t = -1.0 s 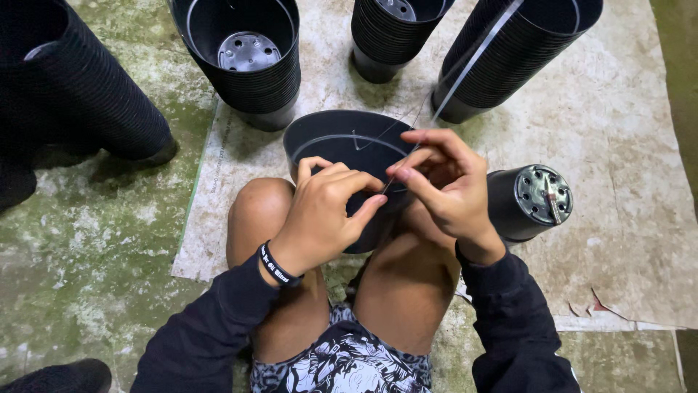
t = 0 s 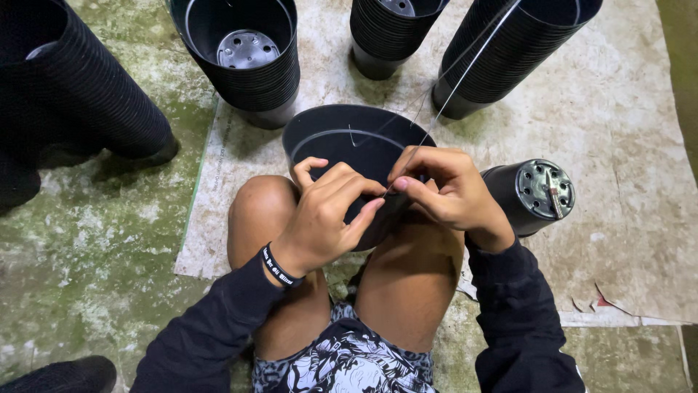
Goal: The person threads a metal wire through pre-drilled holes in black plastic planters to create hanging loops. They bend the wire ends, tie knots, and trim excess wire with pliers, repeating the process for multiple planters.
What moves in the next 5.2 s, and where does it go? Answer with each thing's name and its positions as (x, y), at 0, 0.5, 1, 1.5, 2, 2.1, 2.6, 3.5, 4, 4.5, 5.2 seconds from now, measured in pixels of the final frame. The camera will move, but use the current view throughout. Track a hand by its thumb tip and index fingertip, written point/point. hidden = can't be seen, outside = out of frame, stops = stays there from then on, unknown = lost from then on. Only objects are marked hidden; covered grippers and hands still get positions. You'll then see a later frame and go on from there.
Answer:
thin metal wire: (438, 114) (434, 110) (422, 105) stops
left hand: (379, 202)/(379, 196) (379, 200)/(379, 193) (375, 201)/(379, 197) (372, 213)/(380, 200) (359, 220)/(381, 198) (361, 221)/(381, 199) (365, 198)/(371, 187) (375, 212)/(365, 202) (376, 203)/(372, 194) (370, 207)/(368, 199) (375, 206)/(369, 201)
right hand: (401, 181)/(401, 183) (395, 176)/(400, 182) (390, 174)/(400, 181) (386, 172)/(393, 179) (387, 174)/(398, 180) (387, 174)/(398, 180) (390, 177)/(395, 182) (387, 185)/(394, 188) (387, 173)/(395, 179) stops

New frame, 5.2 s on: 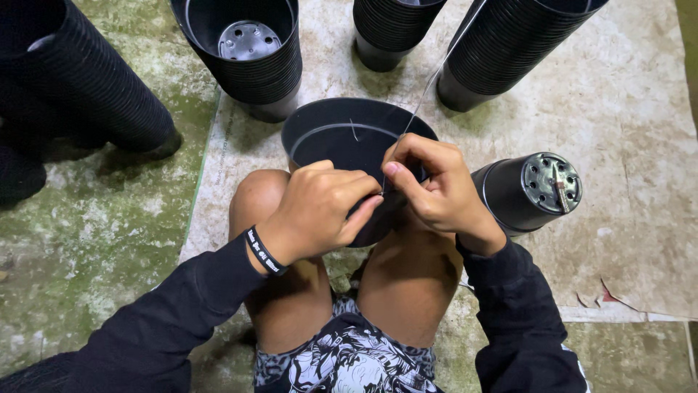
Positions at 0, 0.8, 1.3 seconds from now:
left hand: (377, 199)/(371, 194) (385, 203)/(372, 204) (394, 213)/(373, 217)
right hand: (387, 167)/(395, 172) outside outside

